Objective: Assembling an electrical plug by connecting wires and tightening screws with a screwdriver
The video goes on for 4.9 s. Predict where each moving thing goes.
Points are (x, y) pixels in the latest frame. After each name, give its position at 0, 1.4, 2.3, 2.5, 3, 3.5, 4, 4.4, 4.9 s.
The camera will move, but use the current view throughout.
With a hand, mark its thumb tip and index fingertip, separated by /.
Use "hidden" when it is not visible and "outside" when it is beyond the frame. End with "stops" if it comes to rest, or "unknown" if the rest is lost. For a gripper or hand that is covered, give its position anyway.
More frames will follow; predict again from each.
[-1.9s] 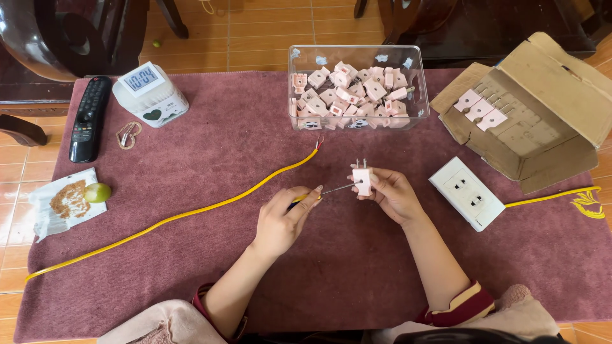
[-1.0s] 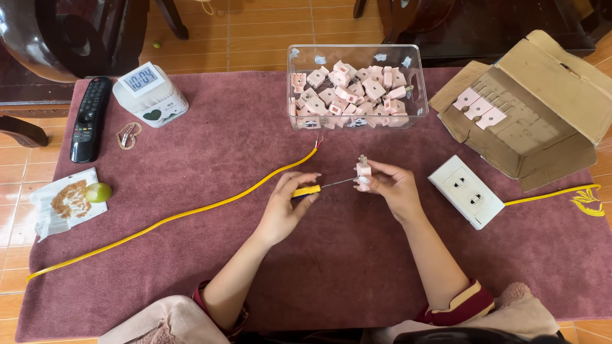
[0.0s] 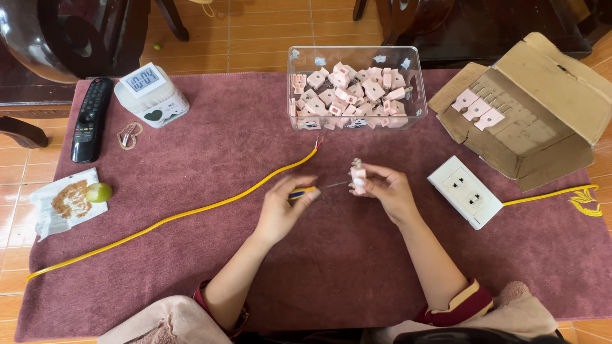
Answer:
pink plug casing half: (356, 178) (355, 180) (355, 179) (357, 179) (355, 180) (355, 179) (351, 181) (370, 161) (355, 185)
pink plug casing half: (362, 178) (360, 180) (361, 179) (362, 179) (361, 180) (363, 177) (365, 186) (387, 171) (371, 192)
metal plug prong: (356, 163) (354, 166) (354, 165) (356, 164) (354, 167) (357, 168) (334, 183) stops
metal plug prong: (359, 163) (356, 167) (356, 167) (357, 166) (356, 168) (360, 169) (353, 180) (346, 190) (346, 190)
left hand: (317, 195)/(315, 180) (318, 194)/(315, 180) (306, 185)/(311, 197) (315, 194)/(317, 182) (305, 185)/(311, 194) (294, 179)/(305, 192) stops
right hand: (359, 181)/(360, 165) (357, 182)/(357, 169) (357, 181)/(358, 168) (358, 180)/(359, 167) (356, 183)/(357, 168) (356, 184)/(360, 168) (354, 189)/(351, 171) (377, 172)/(378, 159) (360, 197)/(363, 191)

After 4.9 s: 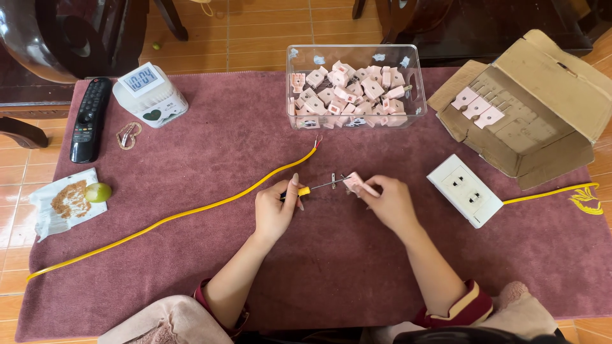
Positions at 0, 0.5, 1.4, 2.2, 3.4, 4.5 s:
pink plug casing half: (354, 183) (369, 166) (382, 155) (390, 160) stops
pink plug casing half: (370, 190) (387, 162) hidden (382, 157) stops
metal plug prong: (342, 187) (342, 187) (342, 187) (337, 191) (361, 182) (358, 185)
left hand: (295, 180)/(306, 191) (295, 180)/(305, 192) (295, 180)/(305, 192) (293, 179)/(304, 192) (316, 199)/(315, 191) (310, 191)/(316, 188)
right hand: (359, 194)/(362, 189) (390, 165)/(393, 155) (382, 171)/(390, 164) (337, 197)/(338, 187) (365, 181)/(360, 177) (361, 183)/(360, 178)

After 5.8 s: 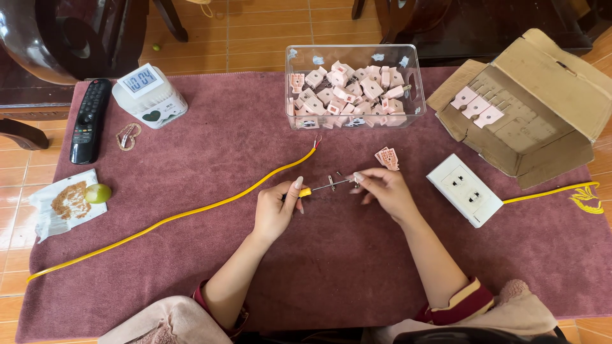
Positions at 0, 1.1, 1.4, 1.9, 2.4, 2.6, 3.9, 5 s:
yellow-handled screwdriver: (311, 191) (310, 190) (309, 190) (315, 192) (315, 193) (317, 194) (313, 191) (298, 183)
yellow cable with stripped end: (177, 216) (177, 216) (177, 216) (177, 216) (177, 216) (177, 216) (177, 216) (188, 224)
metal plug prong: (331, 182) (334, 192) (345, 190) (366, 179) (361, 179) (361, 185) (359, 187) (365, 170)
left hand: (298, 181)/(307, 192) (298, 180)/(308, 193) (295, 180)/(306, 192) (314, 195)/(317, 187) (313, 197)/(319, 189) (308, 196)/(317, 188) (313, 193)/(316, 187) (295, 183)/(297, 177)
right hand: (357, 176)/(355, 176) (336, 196)/(335, 196) (344, 192)/(357, 174) (368, 177)/(364, 174) (366, 179)/(362, 177) (363, 182)/(361, 180) (360, 185)/(360, 179) (373, 171)/(370, 166)

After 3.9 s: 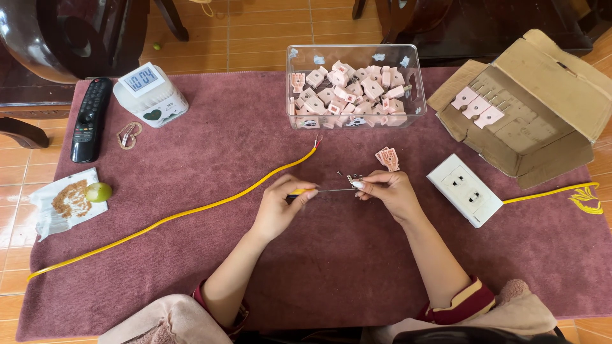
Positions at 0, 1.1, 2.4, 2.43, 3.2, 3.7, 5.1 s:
yellow-handled screwdriver: (314, 191) (299, 183) (299, 183) (299, 183) (301, 182) (299, 179) (308, 194)
yellow cable with stripped end: (177, 216) (188, 224) (194, 242) stops
metal plug prong: (360, 187) (365, 170) (356, 175) (356, 175) (355, 181) (354, 184) (352, 185)
left hand: (313, 193)/(316, 186) (295, 183)/(297, 177) (320, 205)/(323, 203) (321, 205)/(323, 203) (309, 199)/(307, 186) (290, 180)/(292, 166) (297, 187)/(306, 173)
right hand: (360, 184)/(360, 179) (373, 171)/(370, 166) (364, 175)/(363, 170) (364, 176)/(363, 170) (362, 181)/(358, 177) (361, 183)/(360, 179) (357, 188)/(356, 182)

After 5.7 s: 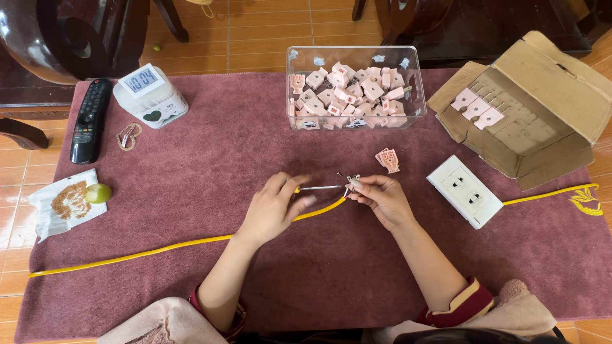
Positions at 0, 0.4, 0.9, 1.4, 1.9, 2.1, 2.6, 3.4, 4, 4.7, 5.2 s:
yellow-handled screwdriver: (299, 189) (311, 210) (310, 209) (308, 207) (312, 218) (312, 218) (312, 221) stops
metal plug prong: (353, 183) (351, 174) (350, 171) (350, 170) (356, 178) (355, 183) (357, 189) stops
metal plug prong: hidden hidden hidden (357, 177) (361, 178) (360, 181) (361, 192) stops
left hand: (309, 201)/(307, 181) (316, 212)/(311, 209) (314, 209)/(311, 207) (313, 210)/(311, 210) (320, 213)/(319, 212) (318, 212)/(319, 211) (321, 215)/(321, 215) (321, 217)/(321, 215) (323, 219)/(322, 218) stops

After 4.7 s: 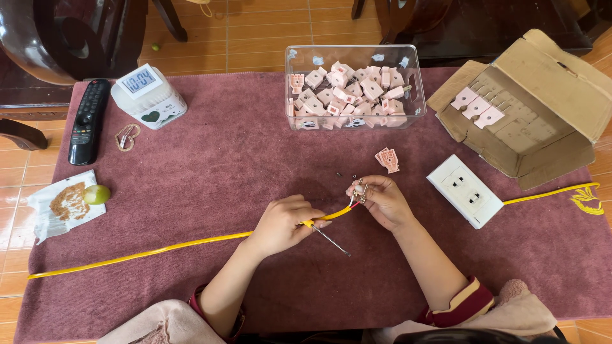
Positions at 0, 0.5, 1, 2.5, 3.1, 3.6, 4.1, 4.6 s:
yellow-handled screwdriver: (312, 226) (313, 224) (313, 226) (304, 199) (306, 198) (309, 197) (281, 175) (274, 169)
metal plug prong: (356, 191) (355, 189) (353, 193) (350, 190) (350, 188) (352, 185) (351, 182) (346, 173)
metal plug prong: (363, 193) (361, 191) (361, 192) (356, 194) (355, 197) (355, 194) (354, 189) (353, 175)
left hand: (324, 220)/(322, 221) (323, 222)/(322, 218) (322, 222)/(323, 219) (296, 191)/(301, 198) (289, 188)/(300, 176) (293, 192)/(305, 183) (278, 183)/(278, 168) (313, 204)/(314, 210)
right hand: (358, 189)/(357, 182) (360, 188)/(359, 180) (357, 186)/(351, 181) (353, 190)/(351, 183) (354, 189)/(353, 182) (355, 188)/(355, 180) (355, 182)/(354, 175) (384, 157)/(393, 148)

